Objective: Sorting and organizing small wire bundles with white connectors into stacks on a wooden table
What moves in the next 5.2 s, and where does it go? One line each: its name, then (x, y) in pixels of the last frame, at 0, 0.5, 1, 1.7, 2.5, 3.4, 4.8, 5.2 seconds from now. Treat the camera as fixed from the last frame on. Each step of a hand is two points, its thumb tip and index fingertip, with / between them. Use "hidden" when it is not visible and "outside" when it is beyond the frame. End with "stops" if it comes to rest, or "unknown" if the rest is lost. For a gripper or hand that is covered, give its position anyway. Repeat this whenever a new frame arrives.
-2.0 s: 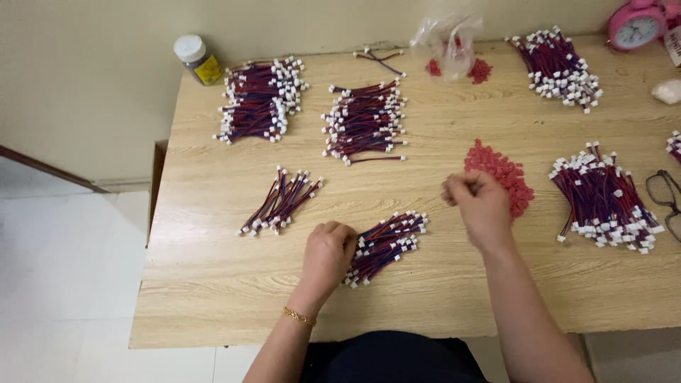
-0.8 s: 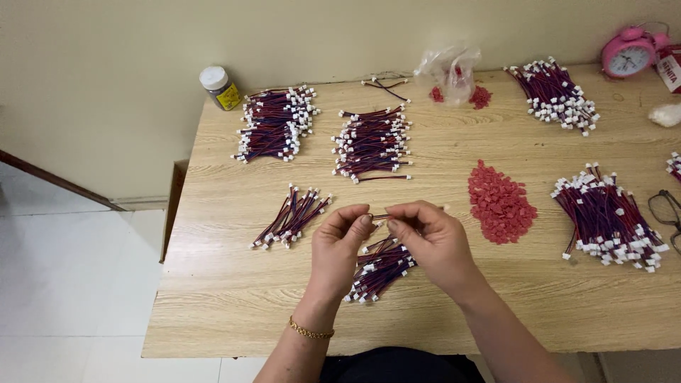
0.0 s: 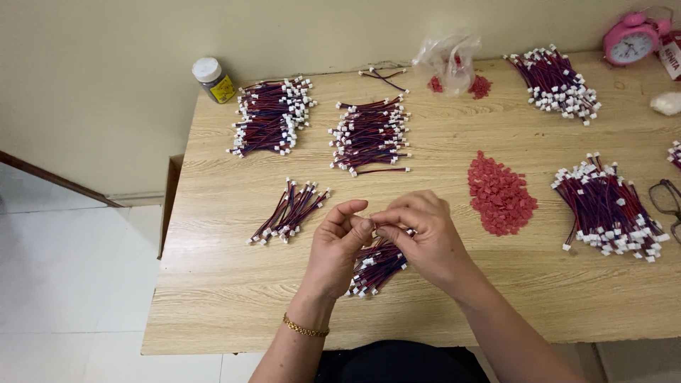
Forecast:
red and blue wire with white connectors: (389, 229) (388, 229) (388, 231) (393, 236) (393, 243) (363, 222) hidden (315, 227)
red and blue wire with white connectors: hidden hidden hidden hidden hidden (362, 236) (366, 203) (375, 221)
left hand: (371, 221)/(365, 205) (370, 226)/(365, 208) (375, 228)/(369, 210) (376, 234)/(370, 212) (380, 240)/(374, 220) (337, 232)/(338, 217) (345, 223)/(340, 218) (360, 212)/(354, 202)
right hand: (375, 228)/(373, 219) (376, 231)/(376, 223) (380, 232)/(374, 225) (379, 244)/(378, 234) (381, 248)/(381, 242) (407, 213)/(404, 213) (432, 195)/(431, 198) (391, 226)/(393, 208)

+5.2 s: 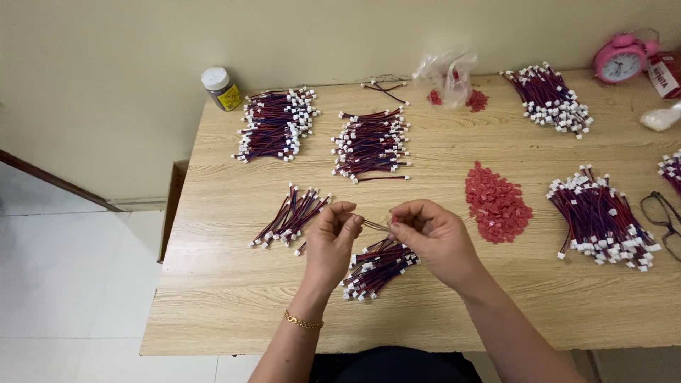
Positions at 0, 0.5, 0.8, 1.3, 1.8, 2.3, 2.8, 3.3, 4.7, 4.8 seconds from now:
red and blue wire with white connectors: (376, 226) (396, 226) (392, 230) (389, 234) (387, 241) (385, 244) (384, 254) (380, 255) (317, 232) (317, 232)
left hand: (361, 217)/(355, 207) (369, 221)/(368, 215) (368, 226)/(365, 215) (367, 228)/(363, 215) (370, 235)/(364, 218) (377, 241)/(376, 225) (377, 247)/(375, 228) (368, 248)/(367, 229) (359, 253)/(359, 240) (369, 252)/(364, 241)
right hand: (391, 229)/(393, 213) (378, 229)/(376, 220) (376, 232)/(372, 226) (374, 233)/(373, 226) (380, 240)/(376, 232) (375, 245)/(377, 238) (374, 253)/(378, 248) (375, 252)/(372, 249) (467, 209)/(476, 209) (465, 207)/(473, 208)

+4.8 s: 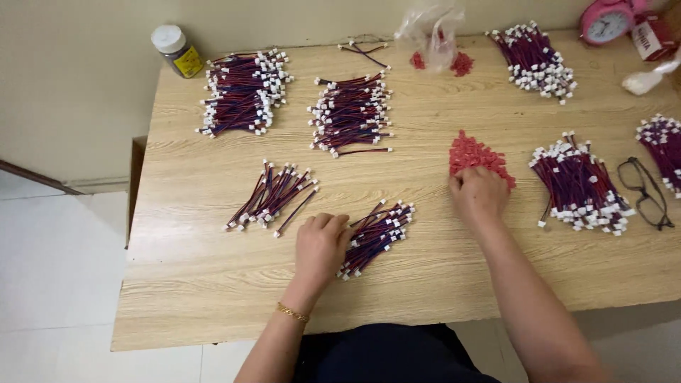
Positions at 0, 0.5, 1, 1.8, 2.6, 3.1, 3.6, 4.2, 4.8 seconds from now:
red and blue wire with white connectors: (369, 218) (369, 215) (386, 210) (379, 230) (381, 249) (329, 202) (298, 210) stops
left hand: (353, 231)/(347, 219) (346, 225)/(345, 220) (358, 207)/(358, 197) (360, 229)/(352, 204) (369, 272)/(365, 236) (326, 217)/(320, 197) (308, 216)/(307, 209) (340, 247)/(340, 236) (338, 244)/(341, 238)
right hand: (451, 179)/(459, 179) (402, 194)/(404, 179) (368, 217)/(369, 209) (365, 238)/(358, 228) (365, 263)/(364, 257) (399, 200)/(398, 188) (437, 178)/(442, 175) (414, 189)/(416, 178) (398, 198)/(401, 186)

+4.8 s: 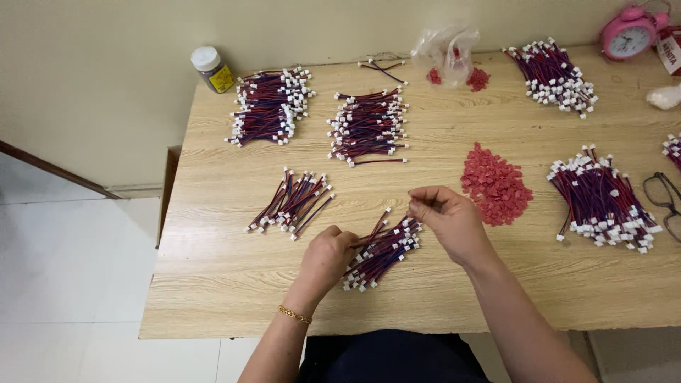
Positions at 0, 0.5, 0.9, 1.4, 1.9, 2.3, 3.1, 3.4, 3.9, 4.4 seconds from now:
red and blue wire with white connectors: (379, 236) (389, 202) (380, 225) (379, 233) (380, 242) (381, 238) (313, 215) stops
red and blue wire with white connectors: hidden hidden hidden hidden hidden hidden (371, 227) (372, 228) (381, 208) (403, 201)
left hand: (352, 249)/(354, 243) (358, 225)/(363, 214) (356, 221)/(354, 204) (362, 229)/(356, 210) (362, 240)/(356, 216) (364, 240)/(360, 220) (349, 253)/(342, 238) (349, 240)/(345, 231) (363, 221)/(365, 221) (364, 214)/(363, 205)
right hand: (408, 204)/(412, 194) (376, 224)/(374, 213) (367, 228)/(364, 222) (366, 236)/(358, 231) (367, 244)/(359, 242) (366, 243)/(366, 237) (443, 189)/(450, 191) (418, 194)/(423, 189) (402, 196)/(400, 193) (380, 215)/(378, 206)

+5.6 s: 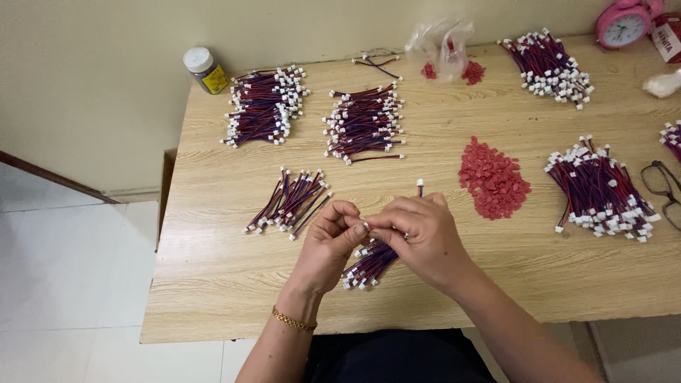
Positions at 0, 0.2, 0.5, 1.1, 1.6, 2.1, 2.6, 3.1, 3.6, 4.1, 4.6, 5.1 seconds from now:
red and blue wire with white connectors: (406, 213) (402, 218) (385, 231) (359, 200) (312, 213) stops
red and blue wire with white connectors: hidden hidden hidden hidden hidden (377, 230) (380, 226) (379, 216) (371, 223) (374, 213) (393, 197) (385, 211)
left hand: (364, 225)/(356, 213) (366, 226)/(357, 214) (363, 230)/(355, 212) (334, 212)/(330, 197) (317, 223)/(317, 214) (355, 235)/(353, 224) (365, 234)/(359, 226) (364, 224)/(363, 218) (361, 223)/(360, 217) (357, 211)/(356, 205) (350, 207)/(352, 200) (356, 211)/(356, 202)
right hand: (368, 226)/(366, 226) (368, 229)/(364, 222) (365, 235)/(357, 227) (406, 193)/(407, 176) (456, 193)/(453, 185) (437, 192)/(440, 189) (422, 196)/(429, 182) (408, 199)/(410, 192) (399, 203)/(400, 199) (393, 211)/(387, 204) (373, 218)/(371, 208) (361, 216)/(363, 206)

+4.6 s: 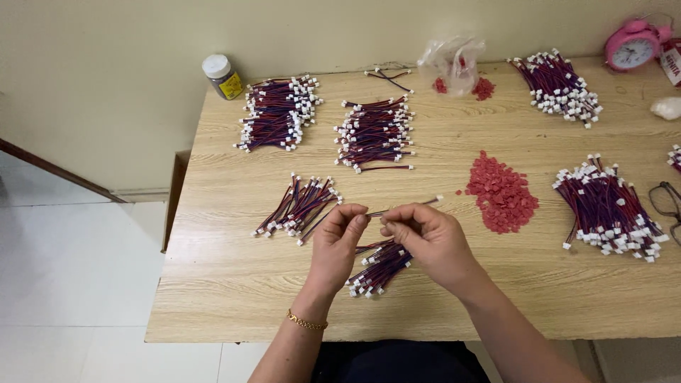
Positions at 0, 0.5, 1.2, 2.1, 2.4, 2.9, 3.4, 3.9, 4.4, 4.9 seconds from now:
red and blue wire with white connectors: (404, 207) (396, 221) (393, 226) (328, 211) (321, 219) stops
red and blue wire with white connectors: hidden hidden hidden (376, 242) (376, 242) (376, 239) (375, 190) (399, 203) (409, 203) (414, 204)
left hand: (362, 215)/(364, 208) (367, 220)/(368, 210) (367, 224)/(364, 212) (320, 210)/(319, 202) (296, 228)/(296, 220) (353, 243)/(352, 240) (362, 224)/(355, 213) (377, 224)/(371, 213) (379, 222)/(377, 212) (381, 222)/(379, 210)
right hand: (385, 227)/(384, 217) (374, 224)/(376, 214) (370, 227)/(369, 220) (435, 203)/(429, 182) (456, 193)/(461, 190) (454, 190)/(458, 186) (432, 199)/(424, 194) (422, 211)/(416, 208) (412, 214)/(410, 212) (403, 224)/(397, 215)

